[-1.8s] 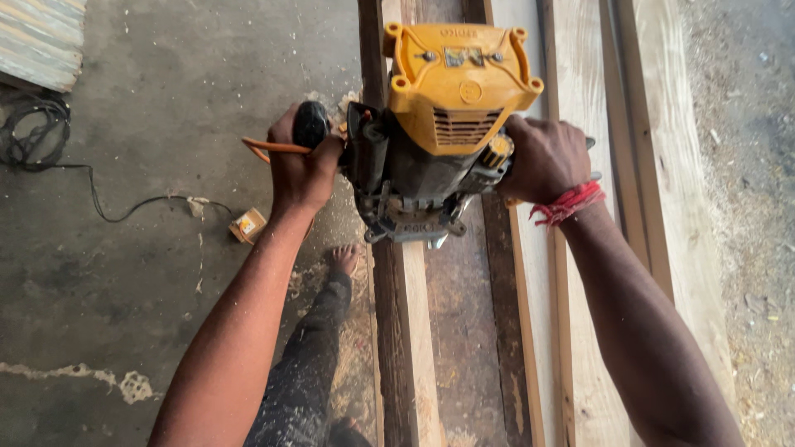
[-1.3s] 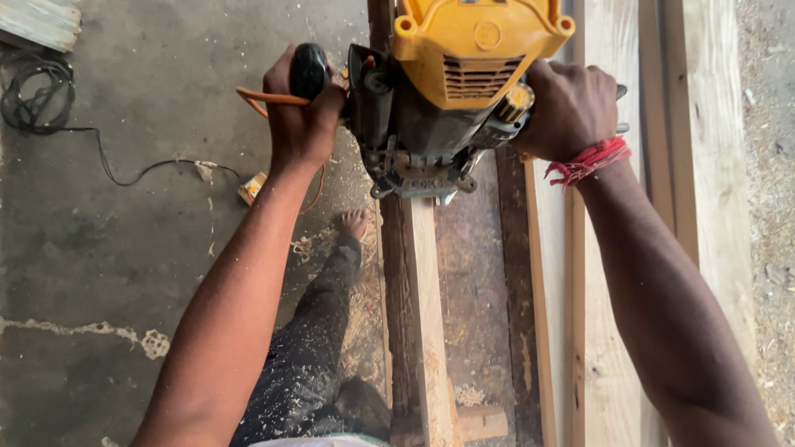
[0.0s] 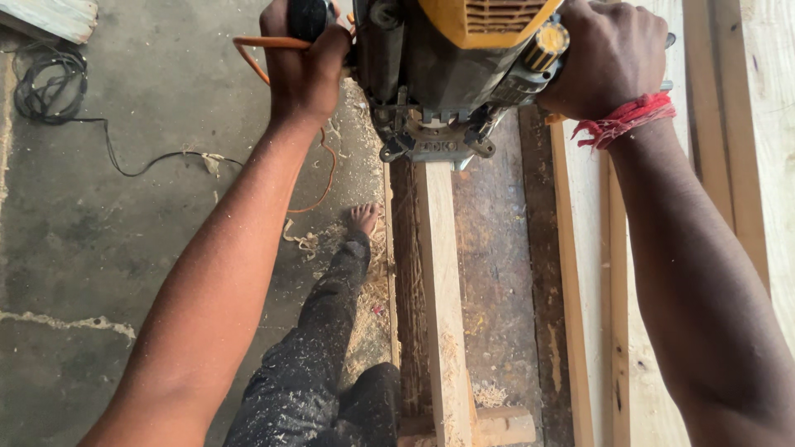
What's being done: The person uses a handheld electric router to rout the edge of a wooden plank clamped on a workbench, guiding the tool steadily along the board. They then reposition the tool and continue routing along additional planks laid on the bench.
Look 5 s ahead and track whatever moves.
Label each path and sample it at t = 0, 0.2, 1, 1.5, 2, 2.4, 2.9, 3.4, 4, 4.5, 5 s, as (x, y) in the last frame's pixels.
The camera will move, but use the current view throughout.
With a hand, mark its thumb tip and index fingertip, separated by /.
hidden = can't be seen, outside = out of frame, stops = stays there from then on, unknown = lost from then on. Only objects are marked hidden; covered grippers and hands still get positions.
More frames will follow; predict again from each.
yellow and black electric router: (450, 57) (453, 51) (458, 63) (465, 106) (456, 107) (451, 89) (447, 59) (448, 36) (443, 29) stops
left hand: (338, 27)/(326, 33) (338, 17)/(326, 27) (347, 56)/(340, 51) (358, 93)/(342, 93) (355, 91)/(339, 89) (347, 84)/(333, 78) (341, 55)/(330, 53) (331, 32)/(323, 15) (325, 25)/(322, 21) (326, 27)/(323, 27) (327, 27)/(324, 27)
right hand: (541, 73)/(563, 32) (540, 69)/(557, 19) (501, 85)/(542, 59) (498, 138)/(539, 89) (494, 125)/(531, 88) (491, 114)/(529, 74) (492, 79)/(531, 46) (519, 72)/(552, 24) (523, 59)/(551, 22) (523, 66)/(553, 19) (517, 63)/(550, 22)

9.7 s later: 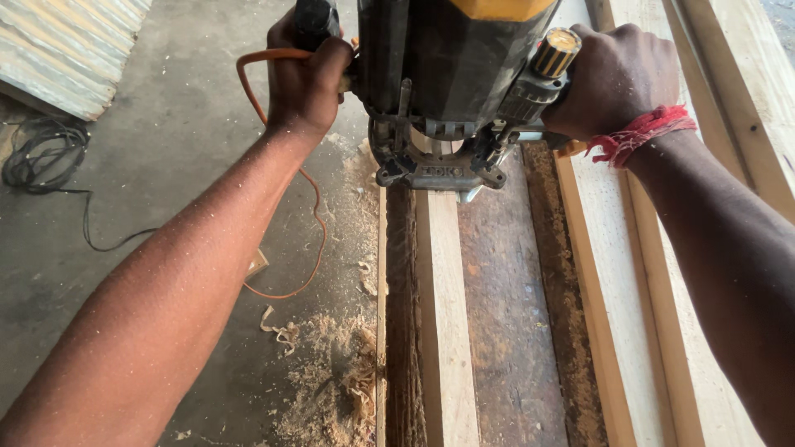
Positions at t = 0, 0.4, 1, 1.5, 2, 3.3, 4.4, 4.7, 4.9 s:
yellow and black electric router: (457, 61) (458, 64) (462, 76) (465, 87) (461, 87) (458, 56) (472, 70) stops
left hand: (339, 46)/(338, 52) (340, 50)/(338, 56) (347, 71)/(337, 70) (350, 80)/(339, 77) (345, 72)/(334, 77) (357, 37)/(359, 67) (378, 60)/(373, 91) stops
right hand: (543, 104)/(574, 62) (548, 107)/(570, 64) (532, 117)/(561, 82) (518, 124)/(554, 81) (524, 125)/(552, 91) (533, 103)/(551, 104) (535, 45)/(525, 55) (523, 51)/(527, 66) (530, 40)/(519, 49)

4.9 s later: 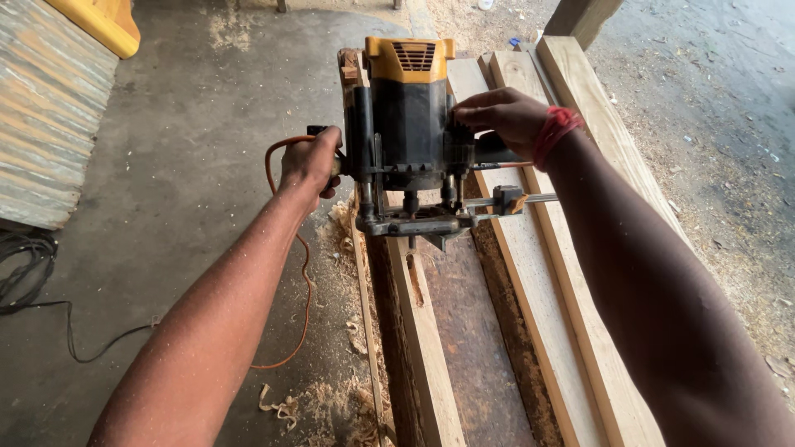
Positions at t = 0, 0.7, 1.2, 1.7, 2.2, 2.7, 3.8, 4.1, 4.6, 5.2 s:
yellow and black electric router: (411, 134) (411, 136) (410, 137) (412, 137) (412, 133) (412, 134) (413, 138) (411, 143) (407, 149) (404, 150)
left hand: (334, 137)/(335, 157) (335, 139)/(333, 159) (334, 137)/(333, 161) (337, 135)/(335, 157) (335, 132)/(334, 156) (335, 133)/(334, 156) (336, 137)/(334, 164) (337, 141)/(334, 167) (333, 149)/(333, 174) (330, 148)/(329, 172)
right hand: (451, 114)/(445, 117) (456, 119)/(454, 100) (456, 122)/(451, 114) (453, 124)/(462, 115) (455, 118)/(461, 94) (460, 120)/(454, 109) (462, 120)/(457, 101) (460, 124)/(453, 115) (454, 135)/(458, 121) (450, 129)/(445, 129)

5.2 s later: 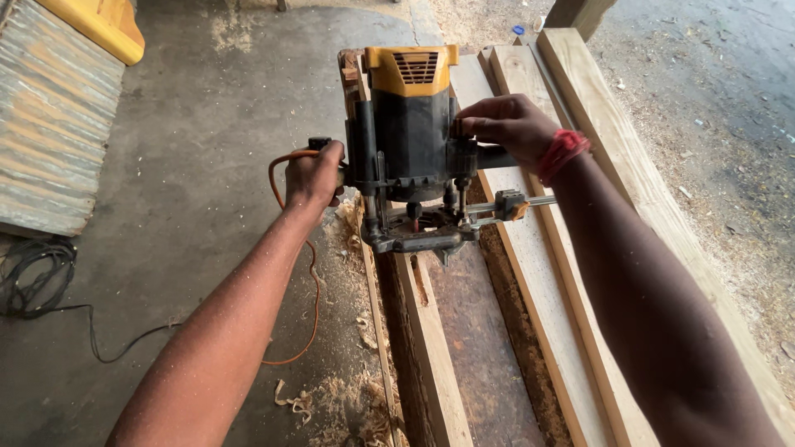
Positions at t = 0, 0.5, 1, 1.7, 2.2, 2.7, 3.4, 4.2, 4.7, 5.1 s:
yellow and black electric router: (412, 147) (405, 145) (397, 144) (411, 179) (413, 180) (404, 189) (398, 179) (401, 174) (419, 186) (405, 177)
left hand: (338, 147)/(338, 170) (330, 147)/(331, 168) (323, 144)/(325, 166) (352, 172)/(346, 187) (360, 170)/(349, 190) (345, 186)/(339, 207) (341, 184)/(337, 207) (345, 189)/(340, 214) (355, 183)/(343, 194) (346, 187)/(340, 210)
right hand: (459, 124)/(454, 123) (455, 124)/(446, 122) (440, 120)/(441, 118) (447, 152)/(444, 143) (450, 158)/(455, 146) (445, 159)/(459, 154) (452, 116)/(465, 129) (470, 60)/(445, 93) (497, 45)/(463, 83) (469, 44)/(449, 87)

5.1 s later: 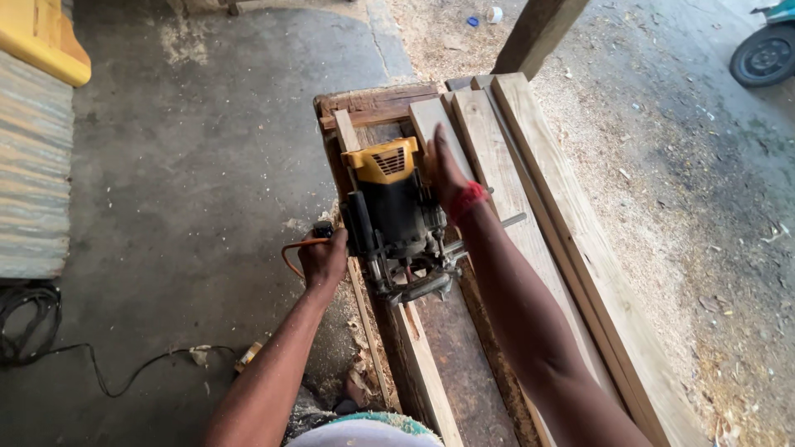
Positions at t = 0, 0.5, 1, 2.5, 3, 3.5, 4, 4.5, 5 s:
right hand: (443, 115)/(423, 132) (452, 115)/(431, 137) (422, 108)/(386, 136) (435, 109)/(397, 137) (434, 174)/(441, 183) (439, 206)/(433, 191) (436, 198)/(433, 186) stops

